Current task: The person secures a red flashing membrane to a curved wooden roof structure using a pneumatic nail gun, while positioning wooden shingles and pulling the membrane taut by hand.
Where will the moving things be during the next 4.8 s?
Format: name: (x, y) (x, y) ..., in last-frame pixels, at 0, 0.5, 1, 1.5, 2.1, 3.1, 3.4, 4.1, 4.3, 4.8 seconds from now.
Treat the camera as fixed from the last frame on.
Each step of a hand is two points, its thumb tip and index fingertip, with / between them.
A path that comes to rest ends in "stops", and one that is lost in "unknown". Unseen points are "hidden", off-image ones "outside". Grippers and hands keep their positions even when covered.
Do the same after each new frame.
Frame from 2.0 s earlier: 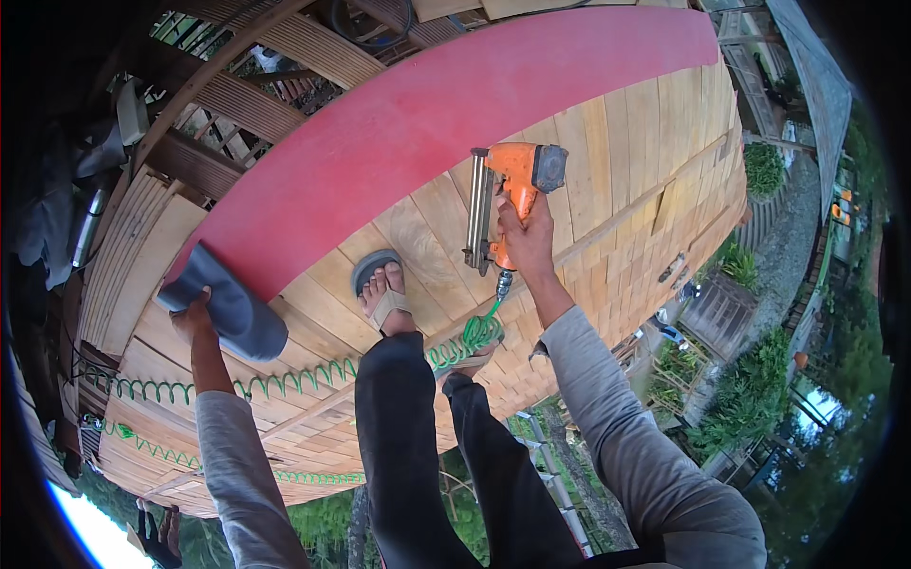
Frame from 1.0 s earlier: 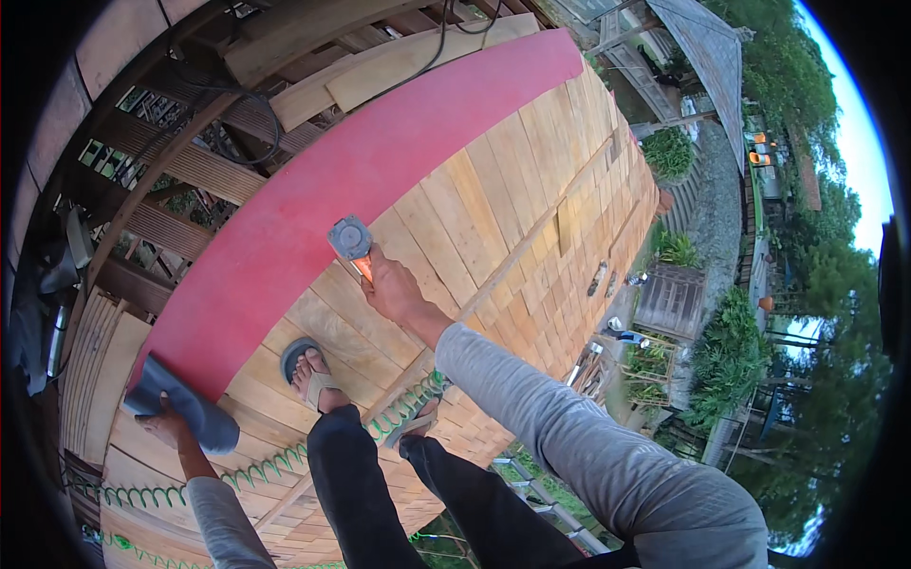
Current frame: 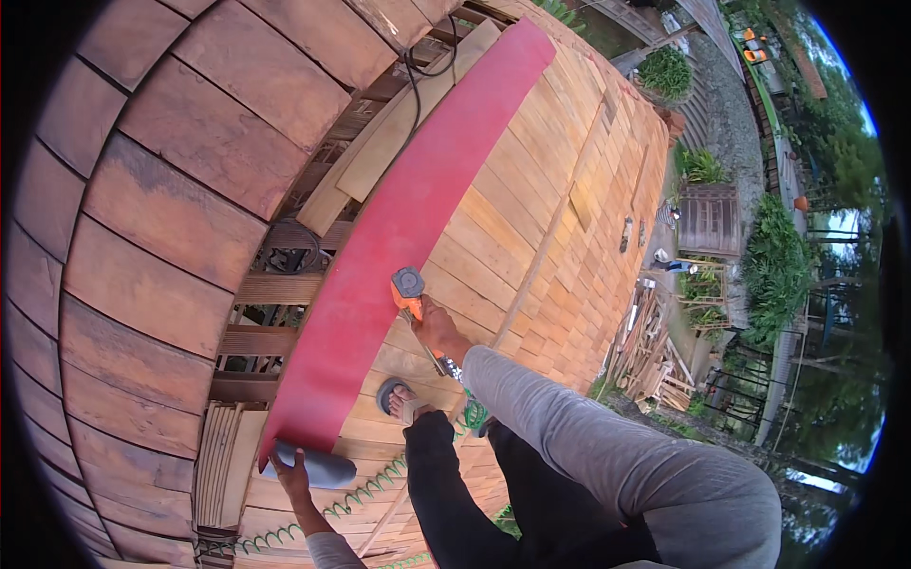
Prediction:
orange pneumatic nail gun: (408, 296) (477, 225) (470, 155) (465, 157) (483, 127) (497, 98) (502, 100) (489, 113) (482, 122) (472, 137)
red and grey flashing membrane roll: (391, 239) (389, 266) stops
right hand: (417, 320)/(420, 298) (464, 240)/(471, 231) (461, 157)/(463, 156) (455, 158)/(457, 157) (473, 130)/(475, 128) (487, 97)/(489, 98) (492, 99)/(495, 102) (481, 117)/(484, 115) (477, 127)/(479, 126) (463, 145)/(467, 142)

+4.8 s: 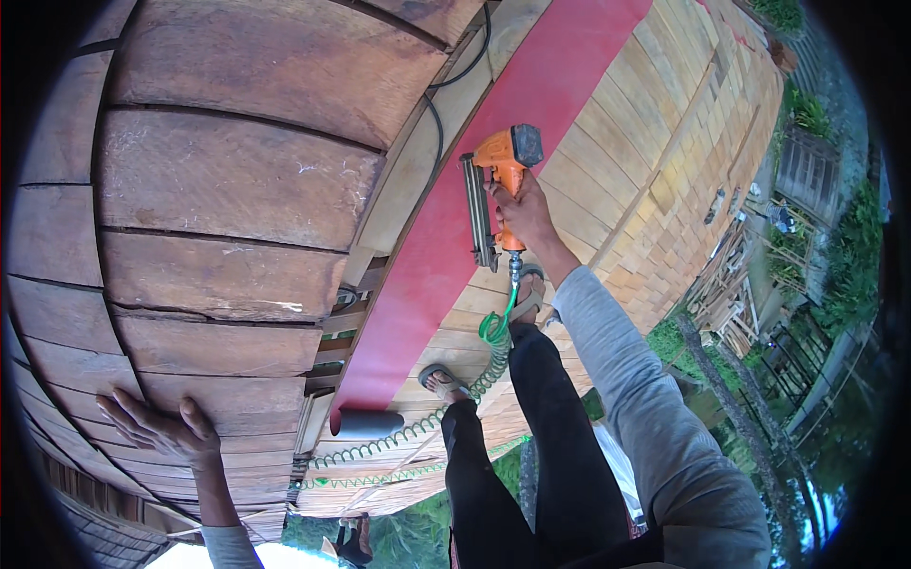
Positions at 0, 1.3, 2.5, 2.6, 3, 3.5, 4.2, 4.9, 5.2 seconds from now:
orange pneumatic nail gun: (504, 169) (406, 353) (462, 443) (484, 463) (500, 482) (487, 494) (441, 506) (496, 502) (497, 503)
green coiled air hose: (484, 381) (484, 381) (484, 381) (484, 381) (484, 381) (484, 381) (484, 381) (355, 513) (384, 433)
left hand: (183, 398)/(113, 386) (240, 504)/(225, 520) (240, 489)/(224, 503) (234, 492)/(219, 503) (233, 493)/(219, 507) (239, 493)/(222, 506) (343, 460)/(340, 455) (316, 506)/(320, 511) (398, 460)/(389, 443)
right hand: (490, 186)/(497, 174) (415, 370)/(406, 344) (465, 451)/(463, 440) (481, 470)/(483, 459) (499, 489)/(504, 483) (486, 499)/(488, 489) (441, 513)/(445, 508) (492, 511)/(500, 503) (492, 510)/(502, 503)

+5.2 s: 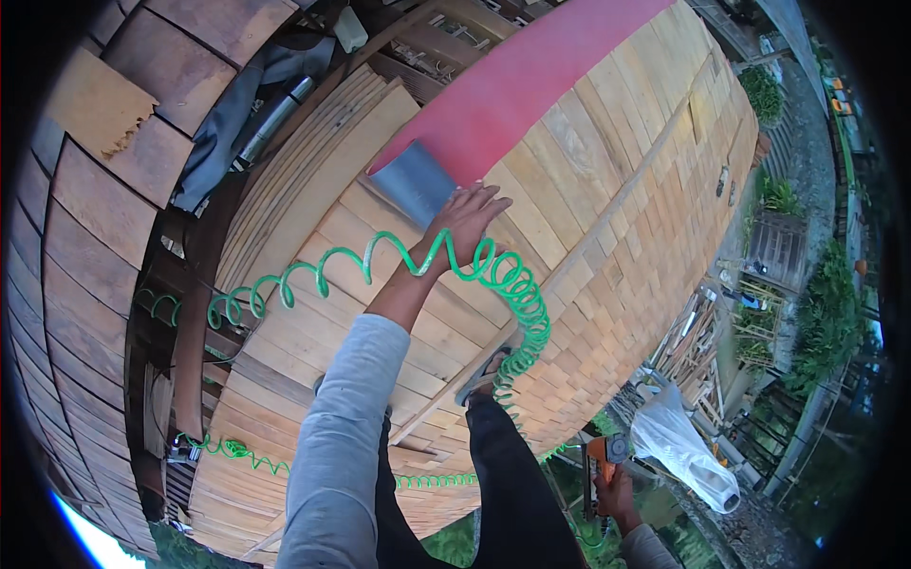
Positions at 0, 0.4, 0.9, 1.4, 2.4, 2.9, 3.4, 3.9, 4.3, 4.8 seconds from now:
orange pneumatic nail gun: (604, 459) (610, 473) (578, 432) (474, 338) (463, 325) (451, 319) (438, 329) (528, 331) (505, 350) (398, 335)
red and grey flashing membrane roll: (505, 94) (492, 111) (445, 158) (465, 151) (427, 205) (427, 205) (418, 192) (436, 179) (409, 192) (419, 203)
green coiled air hose: (448, 256) (428, 260) (395, 384) (395, 384) (378, 382) (403, 446) (396, 348) stops
black cable: (261, 329) (261, 329) (261, 329) (261, 329) (261, 329) (261, 329) (261, 329) (261, 329) (261, 329) (267, 375)
left hand: (510, 238)/(504, 193) (450, 244)/(433, 223) (356, 425)/(341, 407) (389, 331)/(349, 351) (347, 370)/(373, 363) (423, 426)/(443, 422) (433, 388)/(439, 374) (416, 348)/(412, 330) (348, 346)/(312, 350) (309, 361)/(281, 358)
right hand: (596, 476)/(612, 457) (595, 489)/(609, 472) (569, 452)/(583, 441) (480, 355)/(484, 337) (459, 349)/(465, 327) (454, 348)/(460, 324) (453, 352)/(455, 329) (517, 355)/(523, 340) (500, 377)/(506, 363) (400, 357)/(400, 338)

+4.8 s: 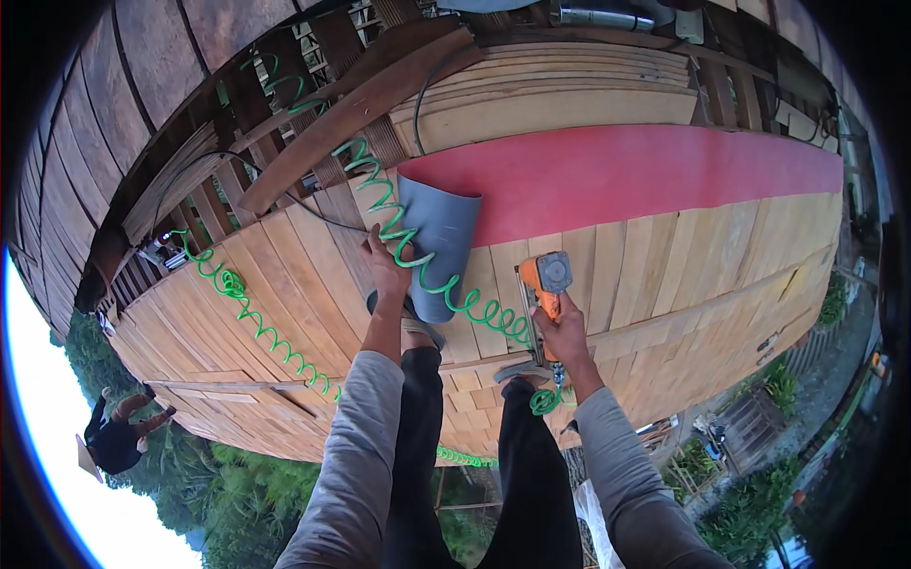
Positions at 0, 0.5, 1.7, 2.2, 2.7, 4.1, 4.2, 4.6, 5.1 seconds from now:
orange pneumatic nail gun: (545, 287) (485, 268) (559, 237) (567, 265) (620, 244) (601, 176) (601, 177) (605, 176) (624, 170)
red and grey flashing membrane roll: (605, 176) (605, 176) (605, 176) (578, 180) (564, 176) (528, 202) (528, 203) (532, 200) (549, 190)
black cable: (356, 229) (335, 219) (305, 250) stops
left hand: (406, 245)/(375, 221) (345, 227)/(339, 223) (481, 271)/(480, 232) (449, 217)/(437, 172) (392, 226)/(394, 185) (385, 242)/(387, 207) stops
right hand: (533, 309)/(543, 291) (482, 289)/(491, 267) (532, 251)/(548, 231) (550, 285)/(565, 265) (601, 253)/(608, 246) (582, 183)/(587, 181) (584, 183)/(589, 182) (586, 182)/(592, 181) (606, 176)/(613, 171)

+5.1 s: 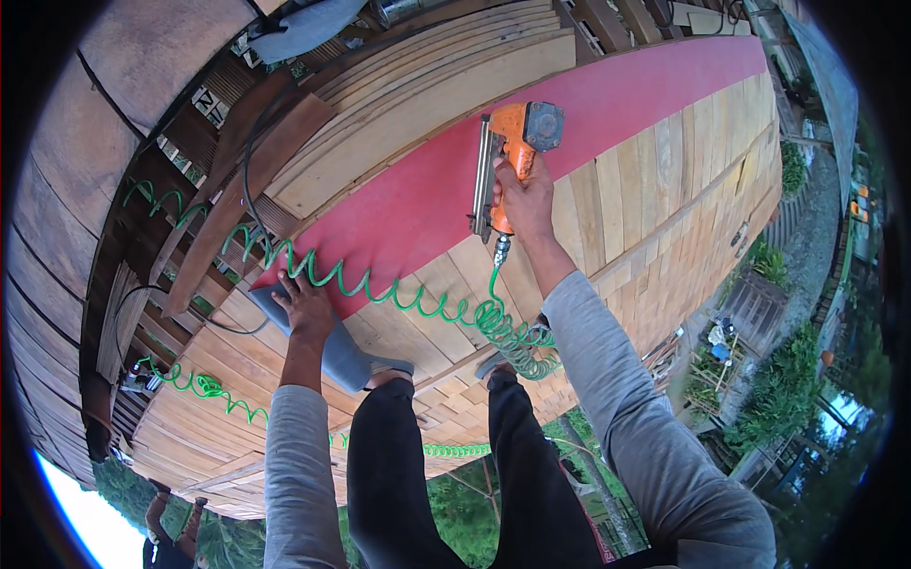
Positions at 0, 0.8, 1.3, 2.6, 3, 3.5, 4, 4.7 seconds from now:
orange pneumatic nail gun: (515, 147) (486, 162) (468, 177) (401, 310) (342, 327) (355, 359) (306, 339) (310, 316)
red and grey flashing membrane roll: (455, 185) (430, 202) (419, 211) (426, 213) (363, 239) (381, 243) (381, 243) (405, 235)
black cable: (256, 330) (256, 330) (256, 330) (256, 330) (256, 330) (255, 308) (262, 338) (262, 338)
left hand: (317, 300)/(308, 269) (319, 299)/(309, 269) (322, 299)/(311, 265) (324, 348)/(312, 330) (222, 362)/(230, 367) (214, 298)/(220, 301) (253, 379)/(264, 385) (307, 433)/(327, 399)
right hand: (498, 161)/(505, 151) (470, 181)/(476, 173) (451, 196)/(455, 184) (394, 337)/(397, 313) (342, 349)/(339, 326) (359, 379)/(350, 356) (318, 357)/(311, 332) (318, 340)/(311, 319)

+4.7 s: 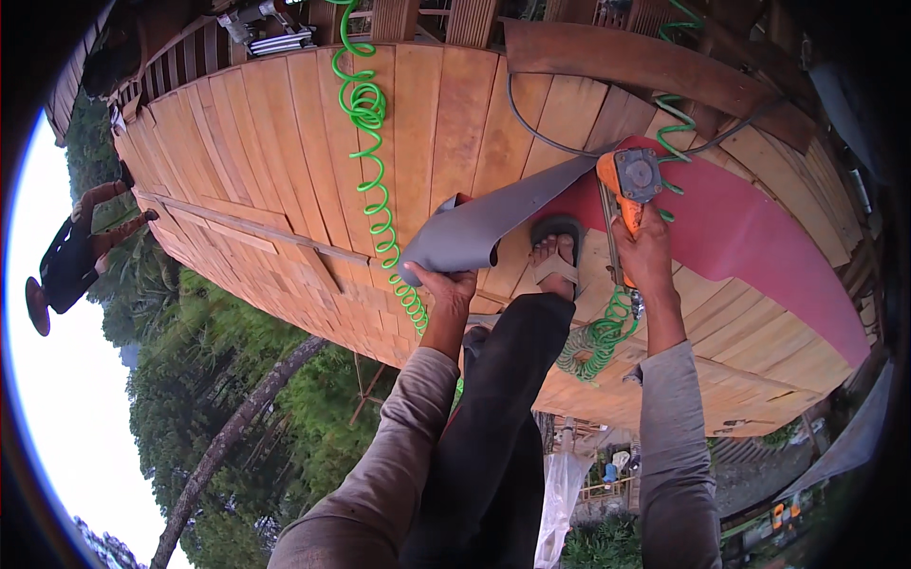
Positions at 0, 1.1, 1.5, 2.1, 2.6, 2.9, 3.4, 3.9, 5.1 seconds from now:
orange pneumatic nail gun: (631, 192) (614, 158) (588, 150) (595, 200) (386, 239) (383, 232) (347, 216) (363, 219) (356, 257)
red and grey flashing membrane roll: (690, 213) (553, 165) (547, 166) (509, 159) (498, 166) (486, 168) (499, 154) (464, 140) (395, 94)
green coiled air hose: (377, 206) (377, 206) (377, 206) (377, 206) (377, 206) (307, 216) (310, 197) (298, 192) (298, 192)
left hand: (394, 259)/(439, 241) (335, 178)/(360, 193) (331, 178)/(337, 199) (355, 187)/(331, 198) (349, 191)/(323, 186) (309, 195)/(302, 202) (320, 218)/(330, 222) (272, 199)/(237, 197) (206, 131)/(208, 138)
right hand: (610, 216)/(622, 193) (614, 188)/(623, 156) (590, 195)/(605, 164) (569, 215)/(604, 199) (369, 249)/(392, 232) (361, 235)/(383, 218) (329, 227)/(347, 209) (348, 235)/(368, 212) (336, 267)/(345, 266)

